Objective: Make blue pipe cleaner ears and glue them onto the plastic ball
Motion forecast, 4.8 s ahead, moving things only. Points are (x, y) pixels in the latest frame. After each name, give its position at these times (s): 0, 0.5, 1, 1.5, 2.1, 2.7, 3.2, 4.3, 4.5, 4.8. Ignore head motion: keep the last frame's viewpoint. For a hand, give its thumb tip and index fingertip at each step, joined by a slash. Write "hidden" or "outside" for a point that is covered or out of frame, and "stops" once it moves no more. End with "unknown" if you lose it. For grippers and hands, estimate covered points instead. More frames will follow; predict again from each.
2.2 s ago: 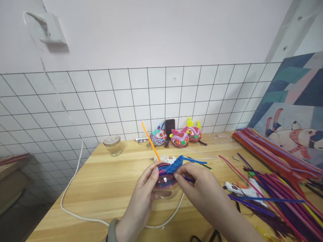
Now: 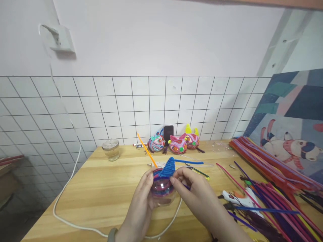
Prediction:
clear plastic ball with blue pipe cleaner ears: (163, 186) (160, 186) (159, 186) (159, 186) (159, 186) (159, 186) (158, 186) (154, 179) stops
dark purple pipe cleaner: (164, 179) (160, 175) (160, 175) (159, 175) (159, 176) (158, 175) (158, 175) (162, 171) (163, 172) (166, 172)
left hand: (153, 174)/(160, 168) (150, 172)/(160, 169) (150, 173)/(159, 171) (150, 173)/(158, 171) (150, 173)/(158, 170) (149, 173)/(158, 170) (149, 174)/(158, 170) (146, 172)/(152, 168) stops
right hand: (173, 177)/(172, 184) (175, 182)/(162, 179) (173, 183)/(161, 179) (173, 184)/(161, 179) (173, 183)/(160, 178) (172, 184)/(160, 178) (172, 184)/(160, 178) (175, 179)/(165, 178) (174, 178)/(168, 180) (173, 177)/(169, 180)

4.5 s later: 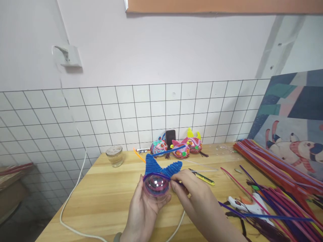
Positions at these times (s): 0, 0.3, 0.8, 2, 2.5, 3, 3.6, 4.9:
clear plastic ball with blue pipe cleaner ears: (157, 184) (157, 185) (161, 185) stops
dark purple pipe cleaner: (166, 177) (168, 178) (174, 180) (176, 182) (175, 184) stops
left hand: (149, 178)/(155, 173) (149, 178)/(156, 172) (151, 178)/(162, 174) (156, 180)/(157, 172) (156, 183)/(158, 173) (158, 183)/(159, 171) (160, 184)/(162, 173) (157, 183)/(161, 174)
right hand: (176, 183)/(171, 186) (175, 182)/(172, 185) (169, 196)/(174, 182) (172, 194)/(171, 177) (169, 197)/(169, 181) (170, 198)/(169, 180) (167, 198)/(169, 180) (172, 197)/(169, 180)

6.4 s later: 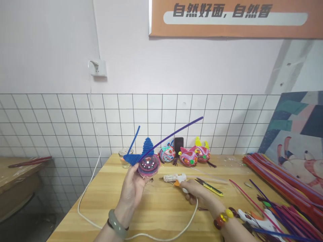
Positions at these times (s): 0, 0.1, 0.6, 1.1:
clear plastic ball with blue pipe cleaner ears: (148, 165) (149, 165) (154, 169) (157, 172)
white hot glue gun: (179, 179) (180, 177) (199, 166) (214, 171)
dark purple pipe cleaner: (172, 135) (166, 132) (182, 140) (213, 163)
left hand: (139, 162)/(143, 156) (139, 162)/(143, 156) (146, 166)/(146, 156) (150, 170)/(152, 157)
right hand: (179, 181)/(178, 180) (179, 183)/(178, 184) (195, 174)/(194, 182) (201, 178)/(195, 179)

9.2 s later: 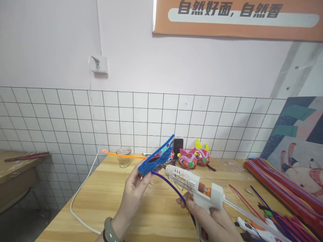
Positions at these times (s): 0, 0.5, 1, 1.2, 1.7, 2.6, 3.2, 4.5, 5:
clear plastic ball with blue pipe cleaner ears: (154, 169) (154, 169) (153, 169) (152, 169) (150, 168) (172, 187) (175, 190) (178, 192) (179, 192)
white hot glue gun: (198, 190) (200, 189) (201, 188) (201, 183) (189, 190) (191, 211) stops
dark purple pipe cleaner: (178, 192) (179, 194) (180, 193) (183, 196) (178, 182) (243, 217) (240, 227) (255, 223) (258, 227)
left hand: (150, 173)/(148, 157) (151, 173)/(149, 158) (149, 172)/(149, 160) (148, 171)/(149, 159) (144, 167)/(143, 155) (171, 186)/(173, 175) (176, 191)/(176, 178) (172, 188)/(175, 179) (172, 190)/(175, 179)

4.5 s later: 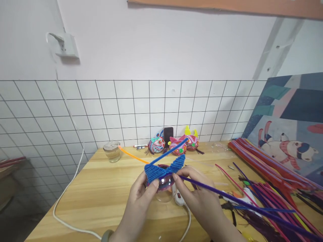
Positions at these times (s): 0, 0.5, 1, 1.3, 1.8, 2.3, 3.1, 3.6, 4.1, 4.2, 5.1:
dark purple pipe cleaner: (235, 200) (238, 203) (238, 201) (234, 200) (227, 198) (227, 198) (231, 196) (231, 194) (231, 195) stops
left hand: (158, 178)/(162, 169) (158, 180)/(161, 168) (155, 177)/(160, 165) (152, 175)/(161, 166) (153, 174)/(161, 169) (156, 175)/(161, 169) (169, 192)/(163, 169) (158, 178)/(160, 168) (158, 179)/(161, 168) (159, 179)/(162, 168) (169, 190)/(162, 168)
right hand: (176, 176)/(176, 182) (176, 176)/(178, 186) (175, 175)/(176, 185) (173, 176)/(175, 186) (170, 178)/(172, 187) stops

